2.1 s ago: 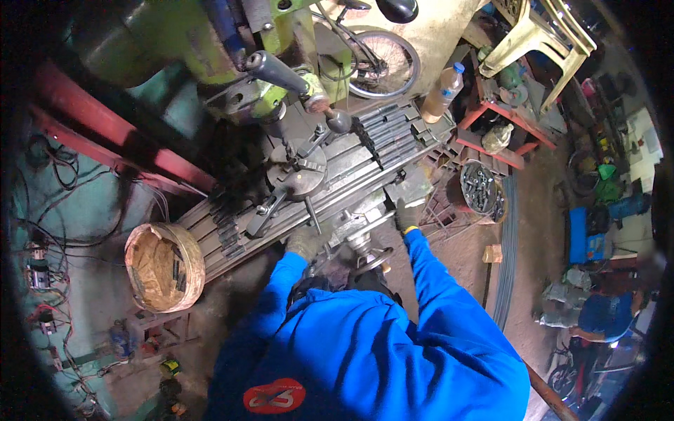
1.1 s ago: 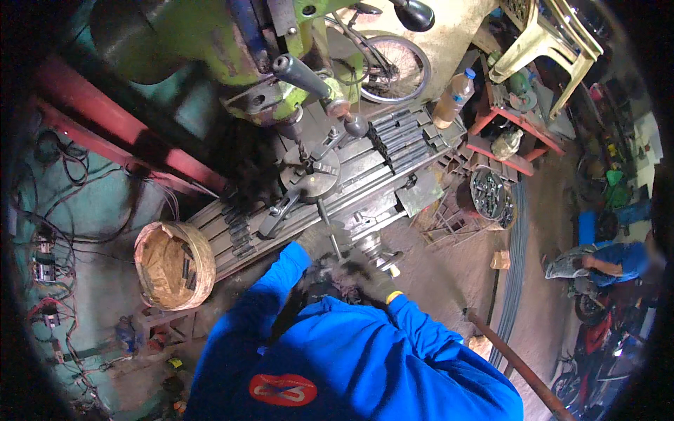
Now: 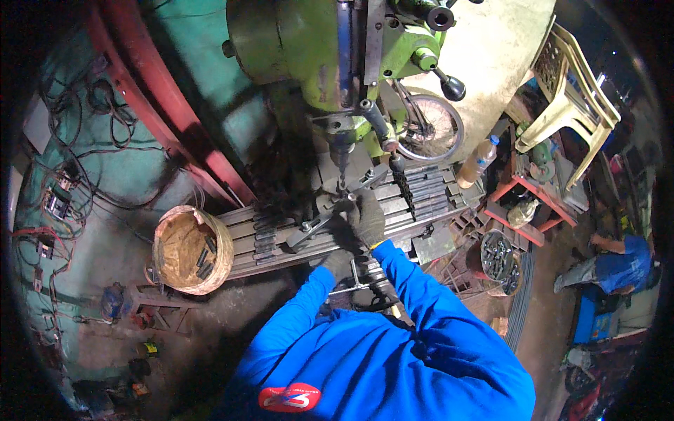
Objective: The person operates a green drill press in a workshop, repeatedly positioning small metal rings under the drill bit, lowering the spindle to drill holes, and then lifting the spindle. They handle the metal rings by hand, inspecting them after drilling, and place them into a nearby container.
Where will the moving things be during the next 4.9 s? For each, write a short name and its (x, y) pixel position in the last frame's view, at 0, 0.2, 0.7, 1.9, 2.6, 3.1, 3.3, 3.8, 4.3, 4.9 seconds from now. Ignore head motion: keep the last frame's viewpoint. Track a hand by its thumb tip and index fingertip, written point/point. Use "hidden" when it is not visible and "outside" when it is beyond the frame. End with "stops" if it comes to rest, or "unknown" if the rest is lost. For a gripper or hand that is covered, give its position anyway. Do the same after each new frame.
long steel pipe: (389, 265) (389, 265) (389, 265) (389, 265) (389, 265) (389, 265) (389, 265) (390, 264) (391, 275) (406, 281)
T-handle chuck key: (354, 273) (354, 273) (356, 272) (353, 260) (348, 263) (344, 254) (348, 258) (344, 255) (344, 258) (350, 257)
left hand: (358, 257)/(359, 256) (358, 263)/(360, 259) (361, 269)/(359, 262) (352, 219)/(341, 211) (350, 239)/(337, 238) (344, 269)/(352, 263) (343, 268)/(350, 266) (357, 283)/(350, 281) (352, 284)/(348, 276) (360, 280)/(355, 279)
right hand: (351, 204)/(355, 191) (347, 210)/(347, 200) (350, 221)/(352, 208) (350, 292)/(355, 275) (357, 283)/(340, 280) (352, 288)/(348, 280) (347, 295)/(332, 286) (397, 278)/(392, 271) (415, 282)/(415, 274) (438, 278)/(435, 270)

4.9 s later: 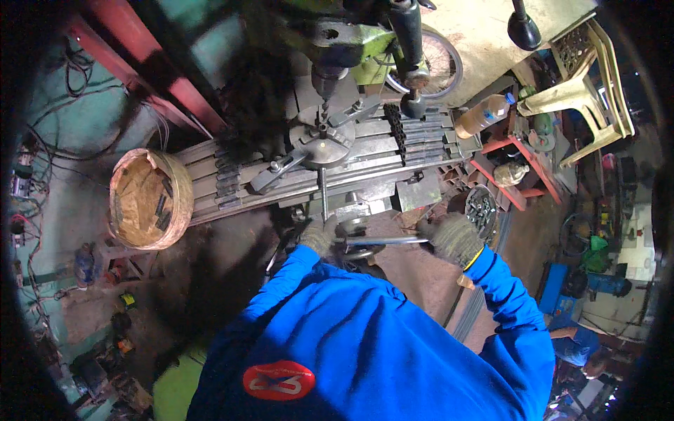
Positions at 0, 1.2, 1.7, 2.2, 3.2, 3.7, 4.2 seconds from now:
long steel pipe: (390, 241) (392, 241) (387, 241) (391, 241) (389, 239) (330, 252) (420, 198)

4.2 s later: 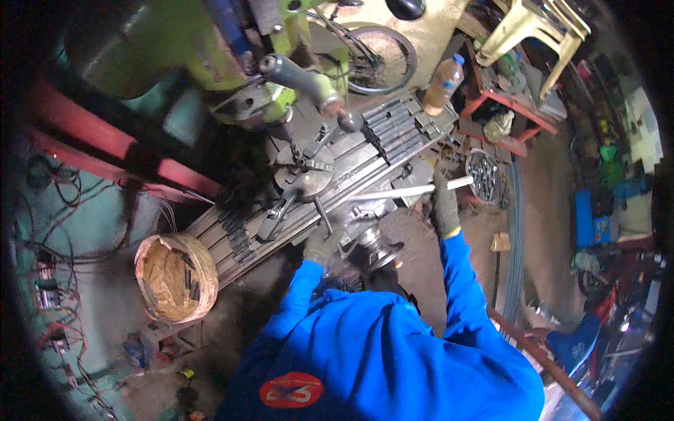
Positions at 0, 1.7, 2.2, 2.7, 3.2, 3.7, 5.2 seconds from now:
long steel pipe: (411, 191) hidden hidden (369, 232) stops
T-handle chuck key: (325, 219) (336, 239) (332, 239) (320, 220) stops
short metal sleeve: (302, 164) (302, 167) (303, 165) (306, 191) (304, 277) (301, 279) (320, 262)
left hand: (341, 234)/(336, 231) (334, 222)/(332, 224) (319, 252)/(322, 251) (319, 254)/(303, 238) (309, 283)/(303, 278) (314, 291)/(292, 279) (322, 262)/(314, 248)
right hand: (432, 179)/(426, 191) (322, 184)/(317, 167) (311, 178)/(310, 162) (302, 204)/(308, 187) (304, 297)/(303, 267) (316, 290)/(313, 265) (341, 292)/(332, 290)

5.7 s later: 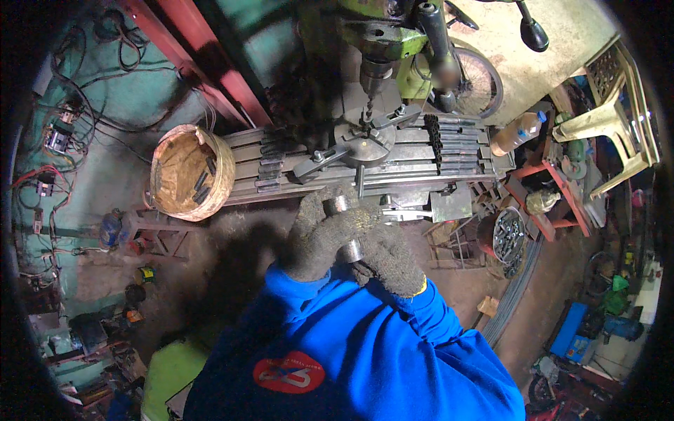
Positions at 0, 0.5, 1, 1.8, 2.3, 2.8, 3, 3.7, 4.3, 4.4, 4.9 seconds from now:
short metal sleeve: (343, 228) (345, 226) (343, 234) (330, 224) (348, 218) (362, 210) (360, 207) (357, 215) (355, 194) (354, 194) (276, 175)
left hand: (358, 213)/(357, 202) (358, 210)/(364, 194) (336, 196)/(351, 191) (321, 210)/(320, 196) (350, 216)/(359, 204) (343, 222)/(355, 214) (345, 236)/(350, 219) (341, 243)/(343, 221) (358, 206)/(359, 191) (356, 207)/(358, 190) (280, 178)/(284, 175)
right hand: (356, 249)/(353, 258) (360, 242)/(353, 259) (350, 243)/(343, 247) (338, 241)/(350, 215) (350, 235)/(366, 208) (360, 214)/(373, 208) (358, 214)/(375, 208) (364, 213)/(375, 206) (366, 223)/(356, 225) (366, 226)/(355, 226) (352, 225)/(350, 223)

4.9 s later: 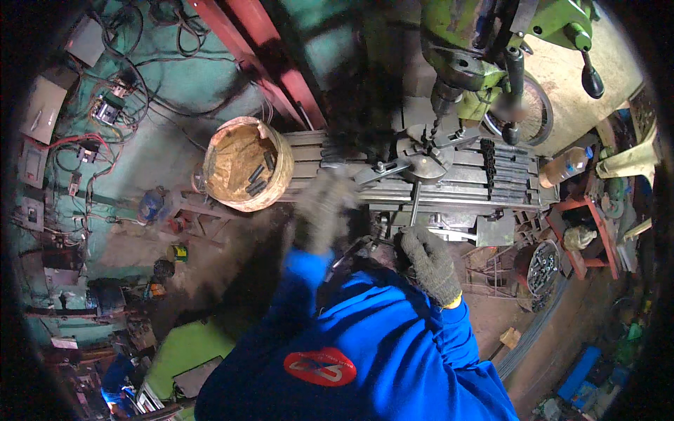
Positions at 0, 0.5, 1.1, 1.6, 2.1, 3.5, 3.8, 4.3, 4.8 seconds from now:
T-handle chuck key: (415, 206) (415, 206) (415, 206) (415, 206) (415, 206) (408, 228) (412, 201) (404, 222) (408, 222)
short metal sleeve: (339, 181) (258, 170) hidden hidden hidden hidden hidden hidden hidden
short metal sleeve: hidden hidden hidden (525, 166) (511, 206) (428, 149) stops
left hand: (343, 184)/(346, 182) (251, 188)/(253, 174) (266, 171)/(263, 171) (334, 175)/(332, 164) (327, 181)/(328, 173) (391, 240)/(389, 234) (402, 225)/(404, 218) (424, 173)/(404, 167) (423, 180)/(408, 169)
right hand: (408, 238)/(405, 237) (470, 221)/(468, 220) (515, 154)/(536, 147) (522, 161)/(539, 159) (505, 209)/(519, 202) (457, 145)/(436, 135) (403, 235)/(409, 219) (392, 250)/(398, 234) (391, 245)/(404, 232)

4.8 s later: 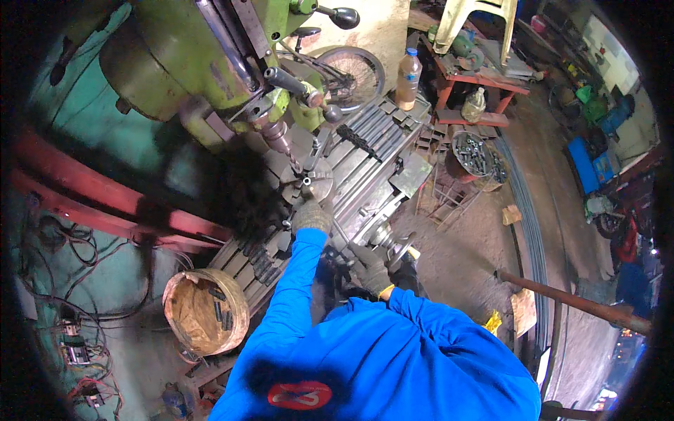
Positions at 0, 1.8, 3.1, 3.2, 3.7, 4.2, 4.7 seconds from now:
long steel pipe: (377, 216) (377, 216) (413, 219) (404, 221) (387, 231) (408, 220) (411, 223)
T-handle chuck key: (343, 238) (340, 225) (342, 231) (342, 229) (342, 230) (340, 228) (343, 233)
left hand: (327, 201)/(310, 204) (358, 245)/(361, 235) (367, 252)/(361, 244) (366, 247)/(360, 241) (371, 233)/(361, 246) (361, 235)/(359, 248) (362, 235)/(363, 247)
right hand: (353, 264)/(351, 246) (371, 253)/(360, 255) (453, 197)/(447, 191) (439, 202)/(430, 196) (409, 211)/(405, 201) outside (303, 14)/(298, 6)

